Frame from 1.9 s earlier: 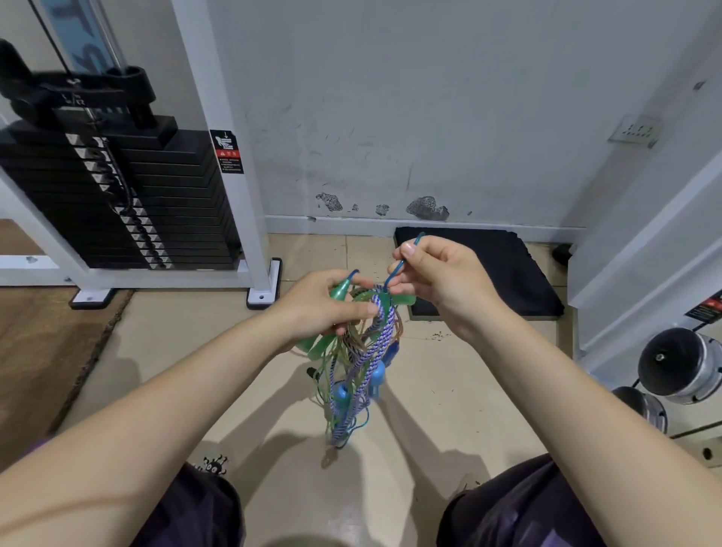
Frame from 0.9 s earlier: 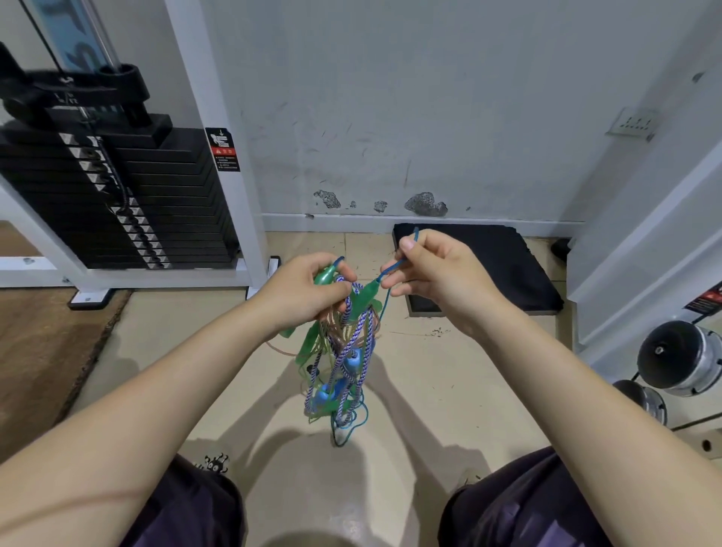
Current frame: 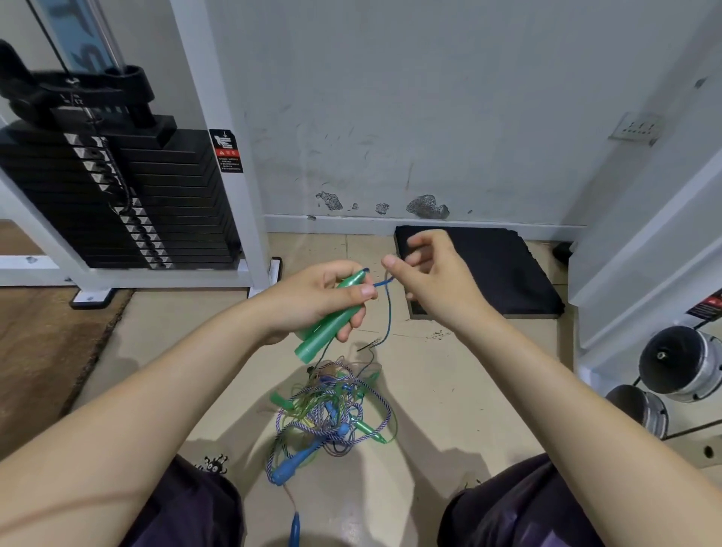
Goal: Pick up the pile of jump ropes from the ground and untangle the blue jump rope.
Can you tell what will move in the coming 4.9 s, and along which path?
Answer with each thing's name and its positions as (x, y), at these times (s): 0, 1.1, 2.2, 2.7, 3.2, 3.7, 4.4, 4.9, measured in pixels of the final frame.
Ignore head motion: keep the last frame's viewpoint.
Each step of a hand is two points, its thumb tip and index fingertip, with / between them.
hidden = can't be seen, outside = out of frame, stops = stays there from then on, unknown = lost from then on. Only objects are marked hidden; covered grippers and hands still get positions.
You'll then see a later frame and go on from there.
blue jump rope with green handles: (336, 316) (322, 301) (326, 259) (374, 329) (371, 301) (377, 299) (324, 226) (372, 310)
left hand: (377, 291)/(370, 297) (356, 299)/(348, 302) (341, 269)/(329, 277) (385, 329)/(374, 341) (370, 301)/(362, 310) (369, 295)/(365, 320) (318, 234)/(309, 251) (364, 311)/(350, 321)
right hand: (385, 258)/(402, 248) (386, 275)/(392, 241) (387, 290)/(396, 290) (361, 302)/(360, 298) (369, 274)/(380, 281) (374, 292)/(374, 290) (352, 286)/(354, 289) (374, 291)/(383, 286)

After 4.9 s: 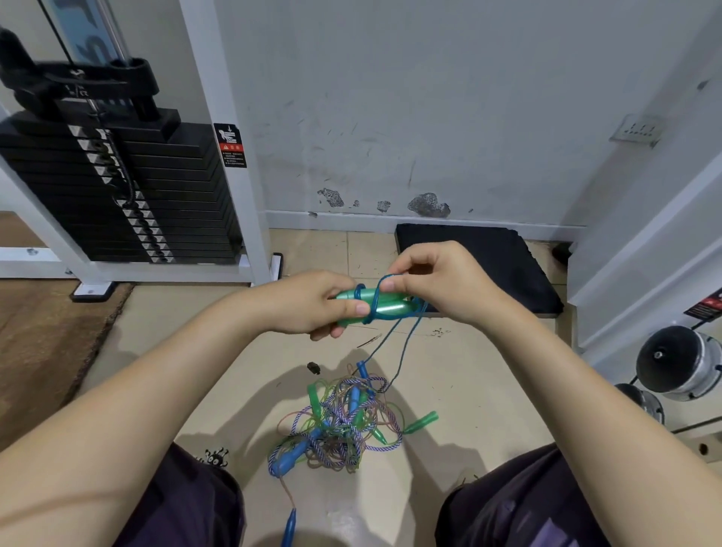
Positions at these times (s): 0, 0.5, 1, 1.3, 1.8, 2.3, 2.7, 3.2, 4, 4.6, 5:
blue jump rope with green handles: (377, 305) (391, 317) (354, 224) (347, 251) (389, 305) (366, 249) (336, 214) (364, 284) (370, 274) (367, 243) (302, 211)
left hand: (368, 306)/(354, 316) (393, 308)/(374, 324) (343, 221)/(349, 242) (346, 252)/(335, 267) (391, 302)/(373, 314) (362, 255)/(362, 263) (328, 213)/(334, 233) (367, 284)/(352, 298) (372, 270)/(364, 290) (367, 246)/(358, 280) (305, 216)/(305, 244)
right hand: (379, 286)/(388, 281) (372, 288)/(386, 286) (366, 299)/(369, 288) (375, 274)/(378, 275) (378, 269)/(393, 270) (385, 254)/(374, 257) (373, 265)/(365, 277) (375, 264)/(385, 275) (379, 259)/(379, 266) (369, 270)/(359, 243) (379, 273)/(389, 295)

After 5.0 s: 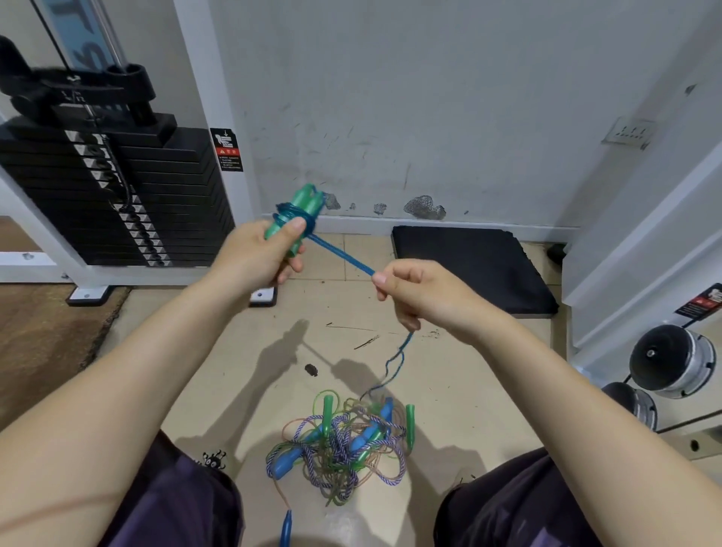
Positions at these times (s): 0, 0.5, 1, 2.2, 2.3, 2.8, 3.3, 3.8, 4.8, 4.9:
blue jump rope with green handles: (298, 214) (381, 332) (378, 327) (329, 250) (345, 271) (381, 299) (370, 313) (364, 272) (317, 216) (337, 233)
left hand: (302, 219)/(302, 247) (376, 344)/(356, 348) (371, 338)/(355, 339) (324, 249)/(310, 255) (342, 269)/(328, 276) (375, 298)/(357, 307) (392, 338)/(347, 341) (380, 292)/(354, 313) (321, 209)/(330, 240) (345, 233)/(345, 260)
right hand: (375, 274)/(384, 296) (370, 265)/(377, 272) (365, 290)/(372, 284) (347, 281)/(366, 301) (372, 261)/(376, 276) (381, 259)/(395, 281) (356, 280)/(374, 285) (371, 283)/(374, 281) (382, 305)/(367, 312) (384, 285)/(364, 280)

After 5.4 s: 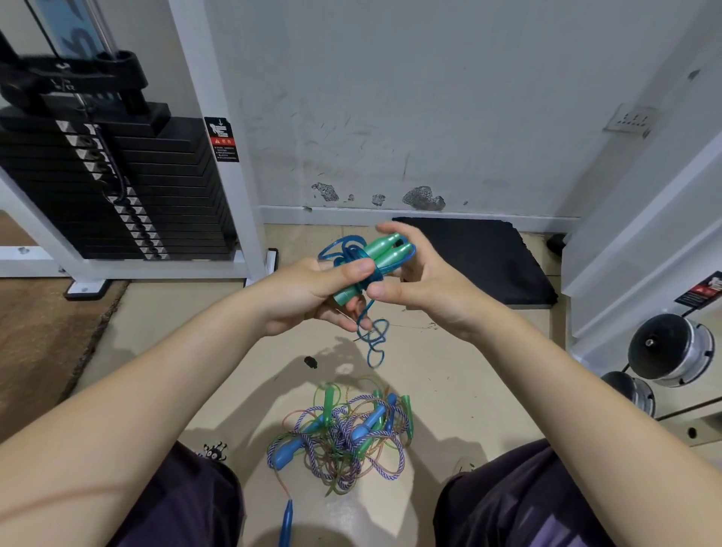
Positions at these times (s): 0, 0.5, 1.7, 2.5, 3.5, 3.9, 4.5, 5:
blue jump rope with green handles: (368, 263) (366, 271) (348, 238) (360, 306) (368, 292) (338, 226) (367, 296) (364, 307)
left hand: (374, 264)/(373, 295) (374, 266)/(347, 311) (357, 230)/(343, 276) (380, 312)/(326, 338) (398, 308)/(363, 314) (342, 210)/(337, 240) (385, 308)/(374, 300) (392, 312)/(370, 312)
right hand: (371, 291)/(373, 233) (366, 293)/(363, 274) (374, 259)/(365, 272) (373, 266)/(378, 283) (372, 257)/(378, 280) (370, 271)/(367, 272) (385, 257)/(390, 277) (367, 265)/(375, 285)

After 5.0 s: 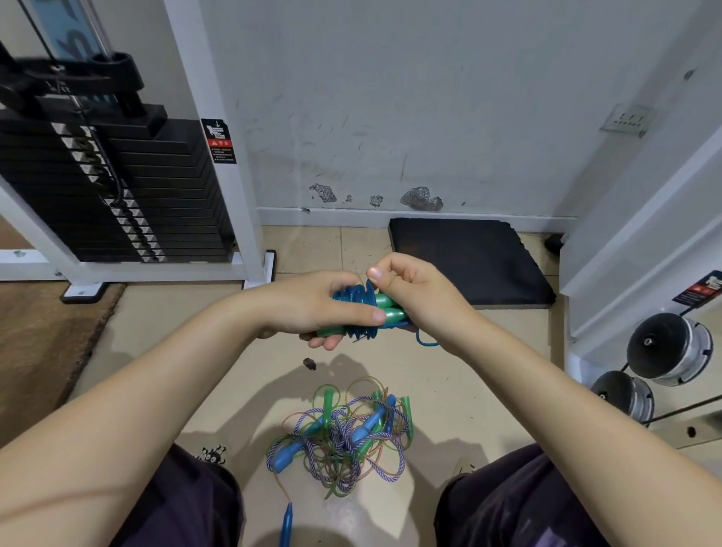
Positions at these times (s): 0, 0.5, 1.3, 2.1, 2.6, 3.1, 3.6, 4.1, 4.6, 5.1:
blue jump rope with green handles: (363, 309) (364, 311) (322, 252) (344, 268) (350, 275) (354, 283) (355, 293) (353, 287) (350, 298) (350, 297)
left hand: (392, 314)/(369, 314) (386, 320)/(373, 314) (338, 235)/(329, 246) (362, 254)/(351, 265) (369, 268)/(364, 268) (372, 280)/(372, 279) (376, 295)/(371, 291) (371, 288)/(367, 284) (374, 298)/(359, 296) (374, 297)/(360, 293)
right hand: (366, 267)/(373, 286) (368, 274)/(378, 287) (390, 256)/(387, 261) (392, 252)/(392, 242) (393, 259)/(390, 251) (392, 270)/(372, 269) (392, 273)/(385, 276) (389, 269)/(373, 273) (376, 292)/(376, 286) (370, 299)/(371, 280)

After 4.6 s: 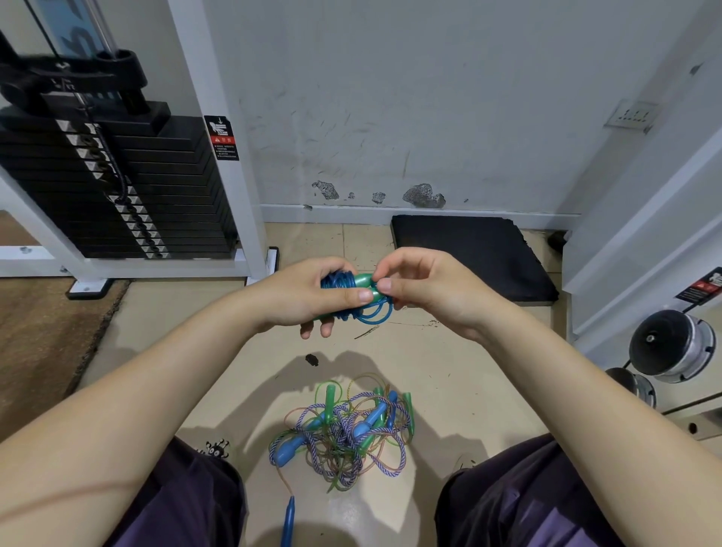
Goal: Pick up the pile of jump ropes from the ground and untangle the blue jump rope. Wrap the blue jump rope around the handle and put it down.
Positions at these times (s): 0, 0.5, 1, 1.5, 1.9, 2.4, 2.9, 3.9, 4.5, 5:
blue jump rope with green handles: (351, 293) (351, 292) (337, 283) (327, 285) (333, 289) (337, 292) (336, 251) (329, 331) (333, 336) (333, 336)
tangled pile of jump ropes: (344, 433) (344, 433) (344, 433) (344, 433) (344, 433) (344, 433) (344, 433) (344, 433) (351, 436) (346, 417)
left hand: (375, 293)/(360, 291) (375, 292)/(362, 289) (362, 281)/(347, 284) (347, 280)/(339, 281) (349, 284)/(350, 277) (353, 288)/(362, 272) (348, 248)/(341, 236) (329, 349)/(316, 338) (345, 397)/(343, 390) (357, 358)/(359, 337)
right hand: (377, 287)/(377, 281) (371, 294)/(372, 275) (401, 248)/(401, 244) (416, 249)/(416, 247) (408, 249)/(434, 256) (424, 240)/(446, 254) (411, 205)/(442, 219) (377, 346)/(377, 345) (371, 409)/(378, 403) (358, 351)/(361, 356)

